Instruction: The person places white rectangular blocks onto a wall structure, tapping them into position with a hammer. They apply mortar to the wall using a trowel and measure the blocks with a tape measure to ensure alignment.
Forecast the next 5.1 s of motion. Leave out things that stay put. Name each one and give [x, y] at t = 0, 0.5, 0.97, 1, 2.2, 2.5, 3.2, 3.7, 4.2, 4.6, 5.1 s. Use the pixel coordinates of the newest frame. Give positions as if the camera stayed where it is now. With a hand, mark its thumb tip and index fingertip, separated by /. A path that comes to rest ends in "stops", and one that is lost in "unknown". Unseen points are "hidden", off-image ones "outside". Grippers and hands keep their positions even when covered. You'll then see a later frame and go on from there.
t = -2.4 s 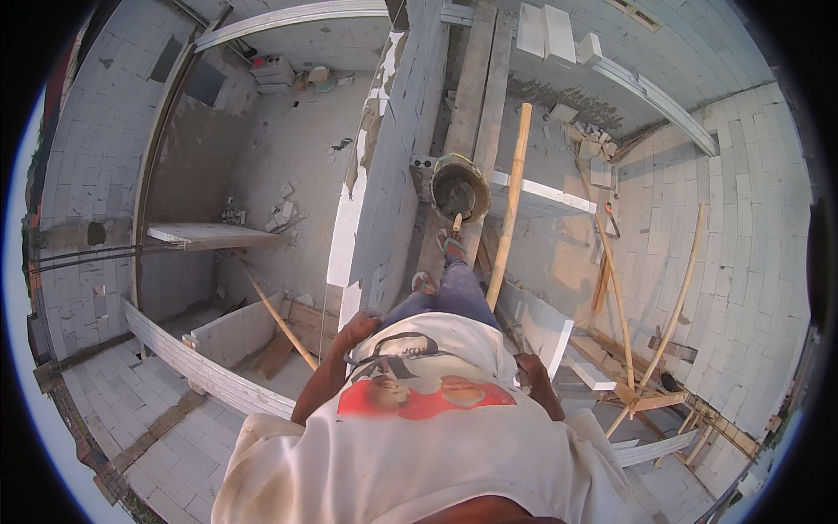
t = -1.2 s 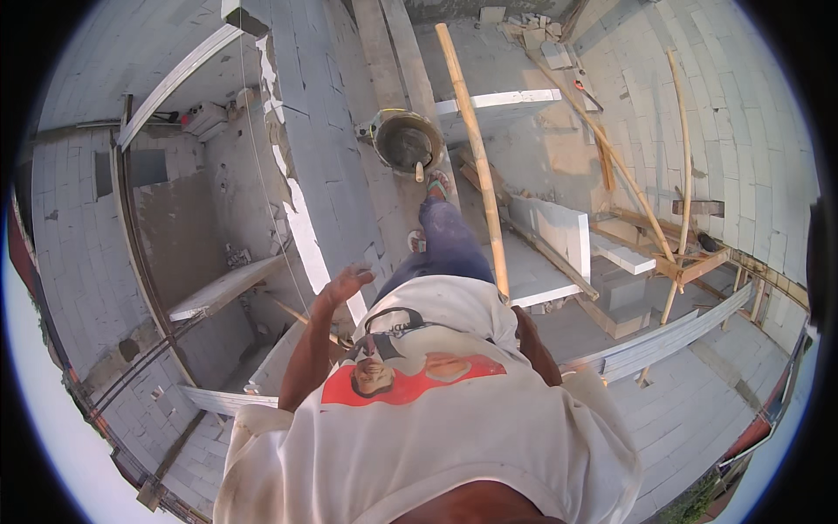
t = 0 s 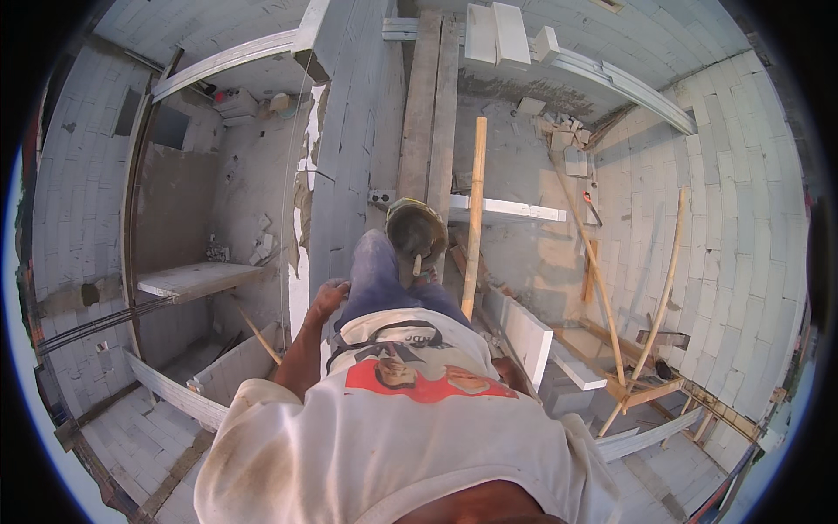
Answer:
claw hammer with wooden handle: hidden [493, 296] [450, 118] [445, 104] [305, 22] outside hidden hidden hidden hidden hidden
left hand: [348, 285]/[349, 286] [357, 232]/[365, 242] [426, 87]/[428, 106] [428, 75]/[431, 93] [314, 19]/[302, 15] outside outside outside outside outside outside
right hand: [486, 365]/[488, 371] [488, 313]/[486, 320] [449, 127]/[452, 127] [442, 113]/[445, 115] [494, 124]/[496, 128] [497, 68]/[498, 74] [441, 46]/[440, 55] [433, 27]/[433, 35] [475, 33]/[486, 43] [507, 41]/[527, 41] [503, 36]/[521, 36]

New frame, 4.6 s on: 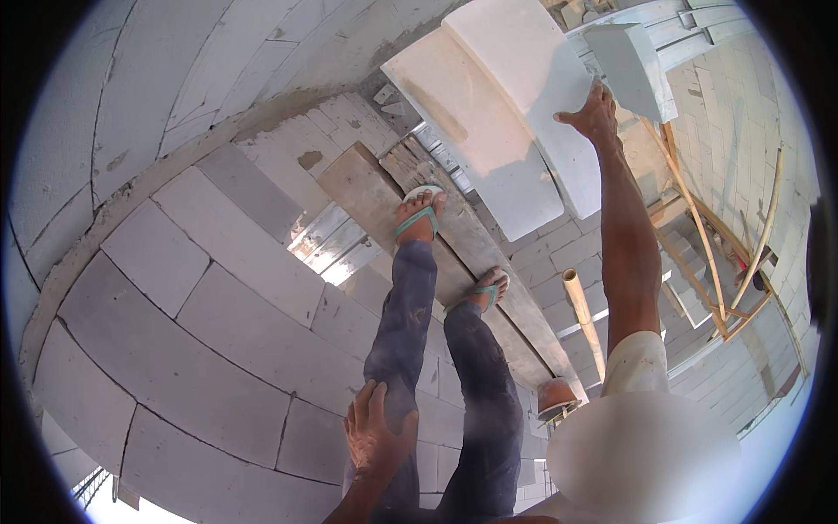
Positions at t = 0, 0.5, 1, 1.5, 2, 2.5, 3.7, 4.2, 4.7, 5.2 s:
white rectangular block: [540, 92] [543, 97] [508, 143] [542, 381] [568, 466] [498, 481] [465, 464] [487, 495] outside outside
left hand: [410, 418]/[382, 386] [408, 419]/[381, 386] [395, 396]/[371, 369] [391, 394]/[377, 360] outside [595, 513]/[618, 474] [643, 402]/[646, 393] [632, 428]/[633, 420] [618, 420]/[619, 415] [629, 427]/[629, 421]
right hand: [560, 116]/[595, 80] [550, 121]/[591, 99] [520, 174]/[535, 140] [535, 419]/[571, 385] [538, 491]/[558, 478] [470, 505]/[467, 493] [452, 486]/[425, 481] [480, 514]/[455, 509] outside outside

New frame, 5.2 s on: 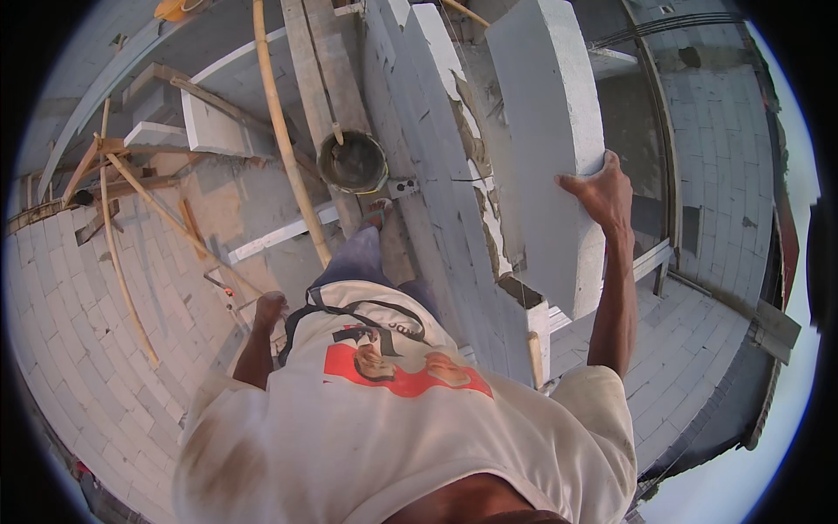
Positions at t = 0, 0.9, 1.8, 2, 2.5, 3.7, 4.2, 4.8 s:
claw hammer with wooden handle: [536, 359] [536, 359] [536, 359] [536, 359] [536, 359] [554, 378] [541, 320] [559, 336]
white rectangular block: [557, 160] [504, 177] [500, 173] [499, 172] [514, 180] [502, 204] stops
left hand: [283, 297]/[286, 298] [268, 291]/[271, 293] [290, 267]/[290, 264] [300, 249]/[297, 244] [377, 186]/[375, 173] [486, 203]/[525, 205] [502, 201]/[527, 207] [501, 204]/[529, 208]
right hand: [565, 183]/[604, 163] [506, 204]/[539, 183] [498, 203]/[532, 182] [496, 203]/[531, 182] [518, 239]/[557, 224] [531, 378]/[555, 379] [521, 337]/[546, 322] [531, 344]/[566, 338]

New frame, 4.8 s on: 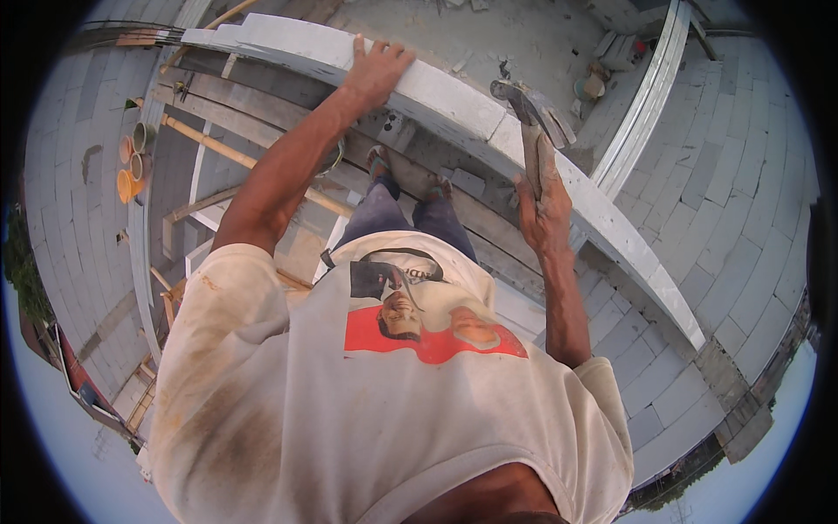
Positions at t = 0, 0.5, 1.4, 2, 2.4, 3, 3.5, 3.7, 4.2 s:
claw hammer with wooden handle: [536, 144] [515, 147] [454, 92] [394, 44] [372, 40] [401, 28] [383, 45] [391, 16] [375, 43]
white rectangular block: [386, 73] [390, 76] [312, 53] [304, 39] [293, 40] [305, 37] [293, 43] [298, 38] [292, 42]
left hand: [381, 75]/[411, 53] [385, 75]/[412, 54] [297, 30]/[270, 9] [288, 26]/[269, 18] stops
right hand: [518, 179]/[542, 140] [519, 182]/[526, 141] [422, 117]/[436, 119] [380, 68]/[404, 73] [359, 62]/[384, 64] [369, 62]/[393, 68] [371, 65]/[397, 65] [357, 58]/[382, 60] [362, 63]/[389, 62]

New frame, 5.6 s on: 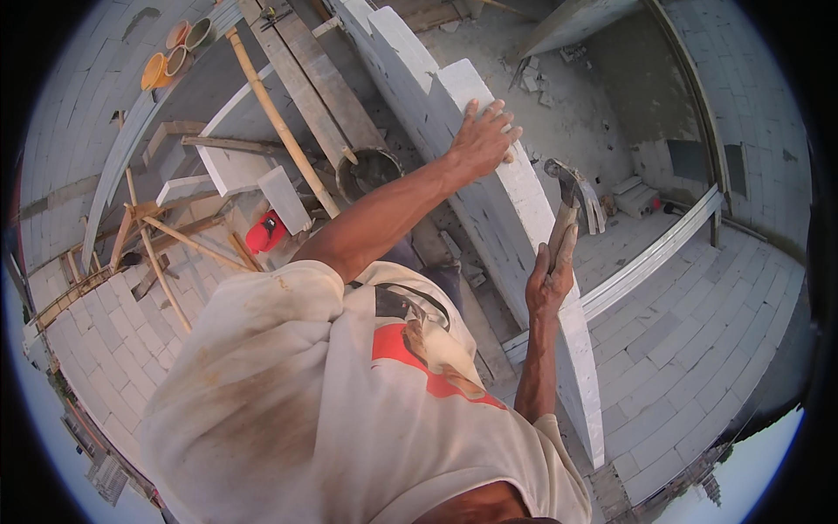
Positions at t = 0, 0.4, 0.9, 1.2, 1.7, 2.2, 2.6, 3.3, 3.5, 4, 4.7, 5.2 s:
claw hammer with wooden handle: [567, 220] [576, 261] [589, 331] [585, 321] [597, 305] [573, 276] [571, 260] [576, 234] [570, 206] [568, 243] [560, 252] [566, 251]
white rectangular block: [498, 164] [502, 171] [511, 192] [511, 193] [516, 188] [505, 164] stops
left hand: [506, 156]/[516, 129] [508, 155]/[517, 128] [529, 217]/[541, 191] [528, 215]/[539, 190] [534, 209]/[547, 185] [519, 184]/[534, 163] [522, 184]/[537, 164] [527, 190]/[479, 154] [530, 192]/[480, 154] [486, 212]/[456, 185] [348, 297]/[341, 298] [337, 229]/[336, 228]
right hand: [540, 247]/[568, 223] [553, 289]/[582, 273] [560, 343]/[592, 336] [561, 340]/[593, 332] [574, 328]/[606, 316] [559, 303]/[586, 284] [559, 290]/[580, 268] [558, 269]/[586, 242] [554, 242]/[575, 210] [568, 279]/[578, 255] [560, 286]/[575, 263] [540, 265]/[583, 232]

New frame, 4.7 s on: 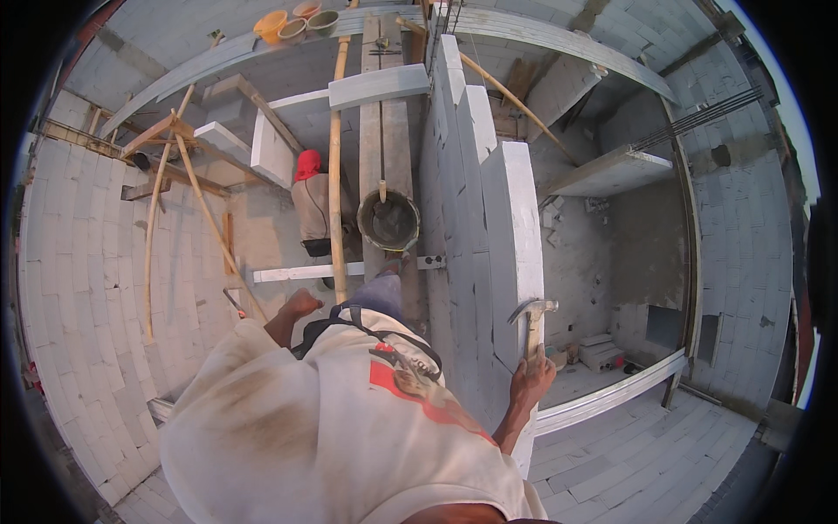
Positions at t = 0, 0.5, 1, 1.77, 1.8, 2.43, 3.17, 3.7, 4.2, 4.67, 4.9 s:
claw hammer with wooden handle: [534, 333] [539, 337] [538, 344] [536, 352] stops
left hand: [322, 303]/[314, 302] [351, 236]/[350, 235] [333, 270]/[329, 273] [328, 255]/[326, 246] [329, 255]/[327, 247] [335, 249]/[338, 250] [342, 246]/[339, 248] stops
right hand: [524, 365]/[545, 345] [511, 343]/[559, 325] [511, 348]/[553, 328] [513, 342]/[554, 326] [513, 342]/[554, 326] [517, 342]/[553, 328] stops

